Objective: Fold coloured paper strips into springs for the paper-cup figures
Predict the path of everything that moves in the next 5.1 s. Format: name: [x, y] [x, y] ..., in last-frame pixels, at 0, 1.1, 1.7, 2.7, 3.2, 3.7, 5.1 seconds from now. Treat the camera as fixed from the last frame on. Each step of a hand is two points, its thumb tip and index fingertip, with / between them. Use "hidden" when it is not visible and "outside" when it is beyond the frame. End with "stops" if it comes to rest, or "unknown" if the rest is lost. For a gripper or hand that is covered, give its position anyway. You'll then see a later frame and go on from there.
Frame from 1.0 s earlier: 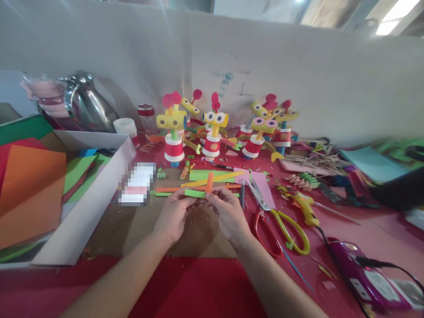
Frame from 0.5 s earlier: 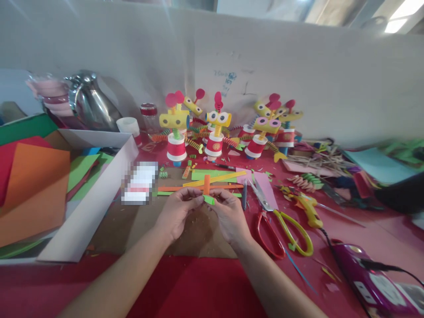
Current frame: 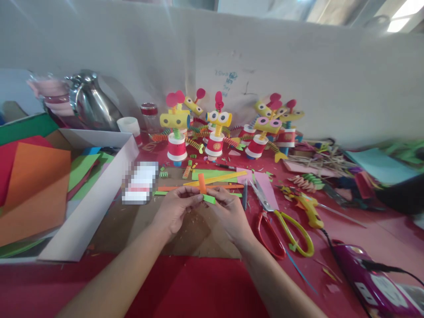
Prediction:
left hand: [206, 196]/[199, 191] [205, 193]/[203, 191] [207, 195]/[205, 198] [202, 194]/[196, 190] [204, 195]/[198, 194] [203, 193]/[200, 190] [209, 194]/[208, 192]
right hand: [204, 199]/[199, 191] [209, 192]/[208, 194] [205, 196]/[204, 199] [198, 202]/[198, 191] [203, 198]/[200, 194] [207, 194]/[206, 189] [214, 188]/[214, 196]

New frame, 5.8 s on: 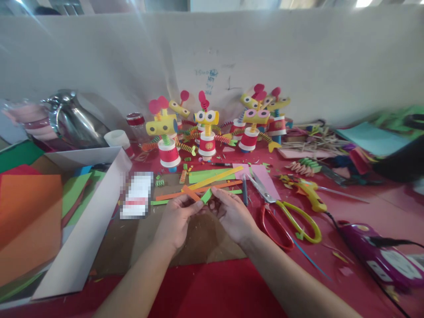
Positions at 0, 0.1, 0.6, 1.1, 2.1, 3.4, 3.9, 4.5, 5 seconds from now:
left hand: [206, 201]/[205, 194] [202, 198]/[199, 193] [201, 197]/[199, 194] [204, 199]/[199, 193] [200, 192]/[199, 189] [201, 203]/[200, 196] [201, 201]/[201, 196] [201, 207]/[194, 199] [201, 207]/[197, 202]
right hand: [215, 187]/[212, 196] [212, 189]/[208, 191] [203, 198]/[202, 192] [206, 196]/[206, 193] [202, 199]/[201, 188] [202, 204]/[198, 200] [201, 205]/[196, 206] [199, 208]/[194, 210] [202, 208]/[197, 214]

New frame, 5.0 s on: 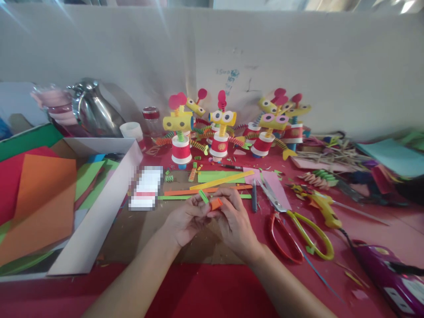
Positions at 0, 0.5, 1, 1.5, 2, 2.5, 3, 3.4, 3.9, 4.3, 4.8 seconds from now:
orange and green folded paper spring: [210, 203] [210, 203] [210, 208] [210, 209] [210, 202] [187, 184] [189, 186] [205, 194] [213, 194] stops
long orange paper strip: [207, 190] [207, 190] [207, 190] [207, 190] [207, 190] [207, 190] [208, 194] [214, 201] stops
long yellow paper strip: [218, 186] [218, 186] [218, 186] [218, 186] [218, 186] [218, 186] [224, 186] [229, 185] stops
left hand: [213, 207]/[208, 201] [213, 210]/[207, 204] [214, 216]/[207, 212] [215, 216]/[209, 209] [215, 208]/[206, 204] [189, 184]/[184, 190] [191, 184]/[188, 190] [210, 194]/[206, 189] [215, 198]/[213, 195] [214, 197]/[211, 192] [211, 194]/[211, 196]
right hand: [214, 208]/[208, 214] [210, 209]/[208, 207] [210, 213]/[209, 209] [212, 214]/[206, 211] [212, 208]/[207, 203] [209, 203]/[208, 184] [211, 199]/[207, 186] [210, 204]/[211, 189] [219, 195]/[213, 192] [215, 198]/[213, 193] [217, 195]/[214, 190]

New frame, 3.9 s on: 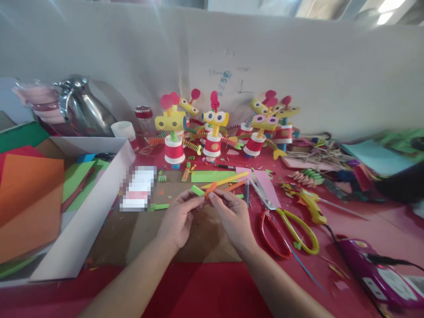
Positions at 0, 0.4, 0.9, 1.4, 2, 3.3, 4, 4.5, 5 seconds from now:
left hand: [206, 197]/[205, 195] [205, 197]/[202, 192] [203, 193]/[203, 195] [202, 193]/[204, 197] [194, 190]/[198, 188] [206, 197]/[203, 191] [204, 194]/[202, 191] [202, 194]/[198, 191] [203, 194]/[199, 191]
right hand: [210, 194]/[205, 192] [207, 197]/[205, 192] [209, 194]/[206, 189] [209, 195]/[207, 188] [212, 194]/[210, 192] [208, 199]/[204, 191] [207, 199]/[207, 192] [206, 198]/[208, 198] [207, 198]/[211, 202]

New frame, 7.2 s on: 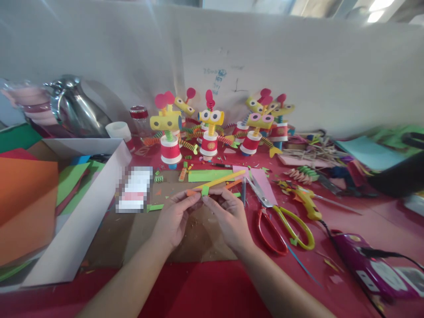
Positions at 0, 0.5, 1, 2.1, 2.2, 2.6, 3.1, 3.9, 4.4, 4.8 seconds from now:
right hand: [207, 197]/[206, 194] [206, 196]/[208, 194] [201, 203]/[204, 196] [208, 195]/[210, 193] [207, 196]/[208, 194] [205, 197]/[207, 196] [206, 199]/[208, 197] [204, 200]/[203, 189] [207, 195]/[203, 191] [206, 196]/[204, 194]

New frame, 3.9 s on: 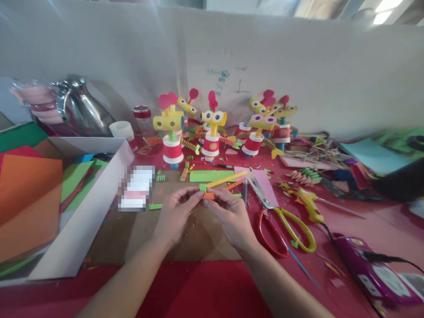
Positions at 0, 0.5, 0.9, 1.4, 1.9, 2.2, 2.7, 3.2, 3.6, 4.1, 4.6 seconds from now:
orange and green folded paper spring: [205, 193] [206, 191] [205, 193] [202, 193] [201, 190] [203, 193] [199, 198] [196, 194] [199, 194] stops
right hand: [206, 200]/[204, 189] [208, 195]/[204, 191] [207, 196]/[205, 194] [222, 185]/[212, 191] [206, 197]/[204, 195] [208, 199]/[204, 196] [207, 198]/[201, 200] [202, 202]/[199, 192] [205, 199]/[201, 195] [204, 202]/[200, 197] [205, 200]/[203, 196]

